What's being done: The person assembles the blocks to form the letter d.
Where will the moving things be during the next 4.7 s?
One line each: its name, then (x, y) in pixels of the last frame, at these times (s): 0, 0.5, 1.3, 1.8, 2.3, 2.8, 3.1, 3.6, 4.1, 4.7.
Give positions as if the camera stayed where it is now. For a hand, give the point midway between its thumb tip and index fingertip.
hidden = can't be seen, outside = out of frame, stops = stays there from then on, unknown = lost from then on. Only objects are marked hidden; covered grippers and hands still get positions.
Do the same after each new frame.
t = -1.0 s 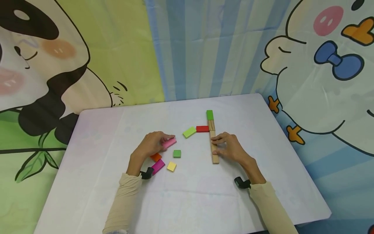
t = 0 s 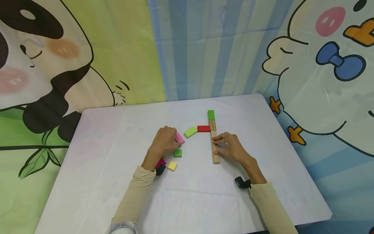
light pink rectangular block: (179, 138) (186, 148) (172, 154) (175, 151) (180, 147) (181, 146) (182, 145) stops
left hand: (176, 142) (182, 152) (168, 157) (173, 152) (177, 147) (179, 147) (179, 146) stops

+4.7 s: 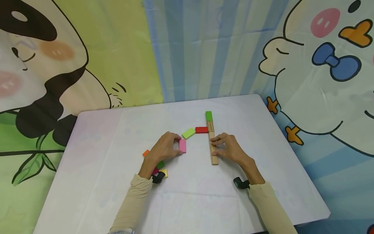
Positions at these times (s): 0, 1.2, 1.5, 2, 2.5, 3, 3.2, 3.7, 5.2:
orange rectangular block: (146, 153) (146, 153) (146, 153) (146, 153) (146, 162) (155, 148) (157, 147) (166, 149) (184, 163)
left hand: (180, 147) (179, 145) (179, 145) (157, 155) (142, 162) (153, 150) (155, 148) (164, 151) (182, 164)

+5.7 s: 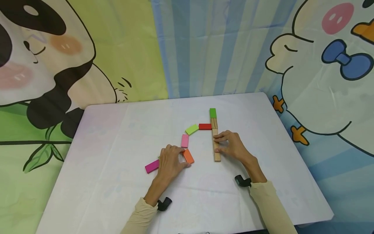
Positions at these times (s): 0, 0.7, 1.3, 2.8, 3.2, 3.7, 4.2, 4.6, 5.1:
magenta rectangular block: (152, 166) (152, 166) (152, 166) (148, 174) (155, 190) (185, 187) (185, 187) (187, 188) (196, 186)
left hand: (186, 157) (186, 157) (186, 157) (147, 175) (152, 195) (181, 194) (182, 184) (183, 186) (188, 186)

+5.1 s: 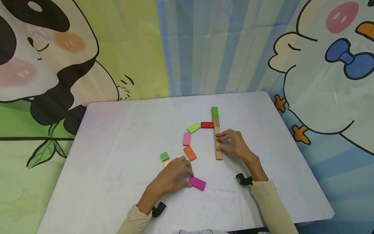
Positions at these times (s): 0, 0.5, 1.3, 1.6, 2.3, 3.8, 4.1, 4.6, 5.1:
magenta rectangular block: (198, 183) (205, 174) (207, 163) stops
left hand: (190, 183) (197, 174) (200, 163) (199, 162) (197, 162) (166, 164) (162, 158) (160, 157) (164, 155)

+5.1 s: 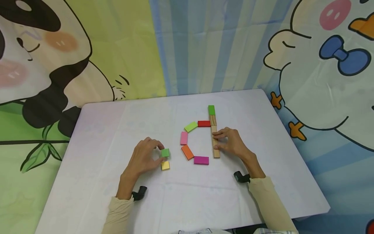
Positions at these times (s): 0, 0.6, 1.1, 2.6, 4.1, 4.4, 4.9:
green square block: (165, 153) (212, 161) stops
left hand: (162, 155) (208, 161) (210, 161) (207, 161) (163, 170) (162, 170) (166, 167)

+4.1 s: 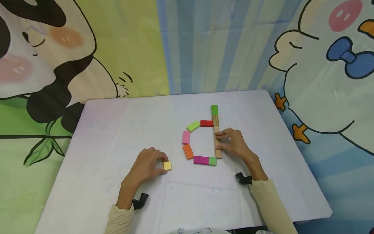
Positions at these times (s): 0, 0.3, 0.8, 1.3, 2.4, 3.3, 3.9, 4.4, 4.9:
yellow square block: (167, 166) (167, 166) (171, 164) (201, 162) (223, 168) (222, 162) stops
left hand: (165, 169) (163, 168) (167, 166) (197, 164) (220, 171) (220, 165) stops

